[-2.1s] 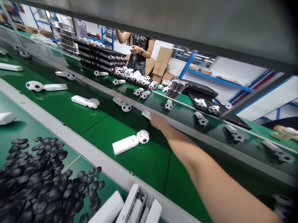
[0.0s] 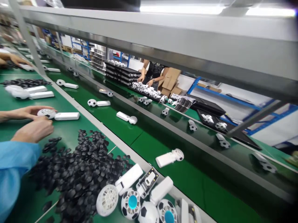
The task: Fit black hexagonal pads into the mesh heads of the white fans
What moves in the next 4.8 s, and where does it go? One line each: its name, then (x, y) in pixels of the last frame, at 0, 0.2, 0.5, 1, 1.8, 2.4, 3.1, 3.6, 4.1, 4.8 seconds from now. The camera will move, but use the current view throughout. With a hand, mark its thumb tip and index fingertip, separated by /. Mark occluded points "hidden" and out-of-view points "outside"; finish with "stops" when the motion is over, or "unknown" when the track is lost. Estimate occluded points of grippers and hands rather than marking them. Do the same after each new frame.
white soccer-ball handheld fan: (127, 118) (127, 118) (130, 117) outside hidden hidden hidden hidden hidden hidden
right hand: (186, 174)/(180, 165) (151, 130)/(150, 121) (131, 123)/(134, 119) outside unknown

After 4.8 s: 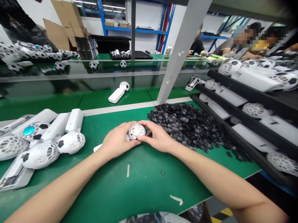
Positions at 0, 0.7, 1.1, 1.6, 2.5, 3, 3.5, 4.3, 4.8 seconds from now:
white soccer-ball handheld fan: (133, 133) (129, 130) (130, 132) (128, 132) (129, 130) (134, 131) (134, 130) (134, 131) (129, 125)
left hand: (139, 141)/(138, 124) (122, 134)/(139, 123) (130, 144)/(139, 122) (141, 147)/(139, 124) (138, 146)/(140, 128) (129, 148)/(141, 130) (135, 148)/(142, 130) (137, 145)/(139, 122) (130, 137)/(130, 125)
right hand: (141, 134)/(138, 124) (151, 133)/(151, 132) (144, 136)/(140, 137) (138, 140)/(135, 143) (147, 124)/(147, 124) (145, 129)/(142, 129) (142, 139)/(140, 140) (135, 141)/(134, 128) (148, 119)/(147, 118)

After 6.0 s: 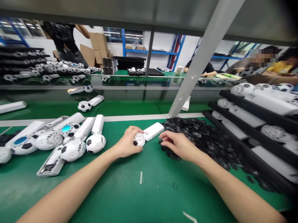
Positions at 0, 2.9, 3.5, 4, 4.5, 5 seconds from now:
white soccer-ball handheld fan: (146, 135) hidden (132, 105) stops
white soccer-ball handheld fan: (91, 103) (93, 111) (136, 135) (144, 144) stops
left hand: (141, 149)/(145, 135) (114, 183)/(119, 175) (134, 150)/(140, 133) (139, 151)/(141, 142) (143, 146)/(149, 131) (143, 148)/(148, 131)
right hand: (163, 143)/(159, 142) (105, 113)/(100, 106) (150, 139)/(146, 131) (167, 135)/(166, 134) (164, 137)/(159, 137) (155, 148)/(152, 149)

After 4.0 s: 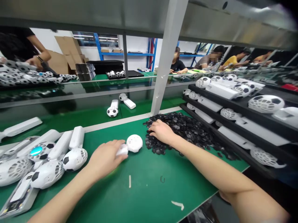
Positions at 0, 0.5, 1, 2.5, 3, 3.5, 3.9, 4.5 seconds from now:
white soccer-ball handheld fan: (128, 147) (128, 143) (127, 145) (125, 139) stops
left hand: (125, 155)/(126, 145) (128, 149)/(132, 132) (128, 151)/(131, 133) (119, 144)/(133, 133) (119, 144)/(133, 133) (123, 149)/(133, 132) (131, 152)/(132, 132) (134, 148)/(132, 134)
right hand: (150, 132)/(150, 132) (147, 135)/(142, 136) (139, 148)/(136, 150) (145, 123)/(146, 124) (141, 123)/(140, 125) (140, 139)/(138, 140) (138, 144)/(135, 145) (134, 146)/(136, 143)

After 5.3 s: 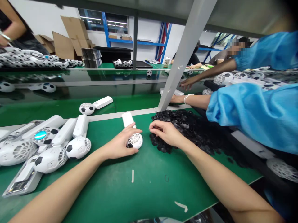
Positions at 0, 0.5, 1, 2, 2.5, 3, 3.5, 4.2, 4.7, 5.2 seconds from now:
white soccer-ball handheld fan: (132, 133) (132, 135) (132, 133) (124, 135) (128, 141) (136, 136) (132, 137) (118, 115) (154, 98) (154, 98)
white soccer-ball handheld fan: (79, 139) (79, 139) (79, 139) (79, 139) (79, 139) (79, 139) (79, 139) (79, 139) (95, 142) (122, 145)
left hand: (136, 150)/(142, 133) (140, 151)/(144, 135) (140, 149)/(143, 136) (131, 153)/(139, 136) (130, 152)/(137, 135) (130, 148)/(136, 133) (136, 147)/(137, 135) (98, 156)/(100, 128) (98, 160)/(102, 138) (135, 155)/(123, 143)
right hand: (151, 131)/(148, 131) (142, 144)/(140, 146) (139, 146)/(142, 144) (155, 132)/(151, 134) (153, 135)/(154, 139) (144, 142)/(140, 144) (135, 143)/(137, 143) (130, 124)/(129, 116) (140, 132)/(136, 126) (155, 135)/(153, 137)

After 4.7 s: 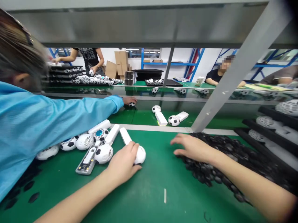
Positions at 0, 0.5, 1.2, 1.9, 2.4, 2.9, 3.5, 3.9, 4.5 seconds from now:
white soccer-ball handheld fan: (134, 147) (157, 157) (154, 148) (164, 161) (164, 161) (158, 154) stops
left hand: (136, 164)/(140, 145) (170, 172)/(157, 155) (155, 164)/(156, 142) (173, 175)/(169, 149) (172, 171)/(170, 151) (155, 155)/(166, 145) (164, 165)/(165, 145) (169, 165)/(165, 147) (168, 165)/(166, 148)
right hand: (173, 148)/(169, 142) (191, 156)/(188, 158) (190, 156)/(185, 157) (177, 170)/(177, 172) (175, 166)/(177, 156) (177, 156)/(177, 156) (177, 161)/(174, 161) (171, 162)/(173, 162) (171, 160)/(175, 161)

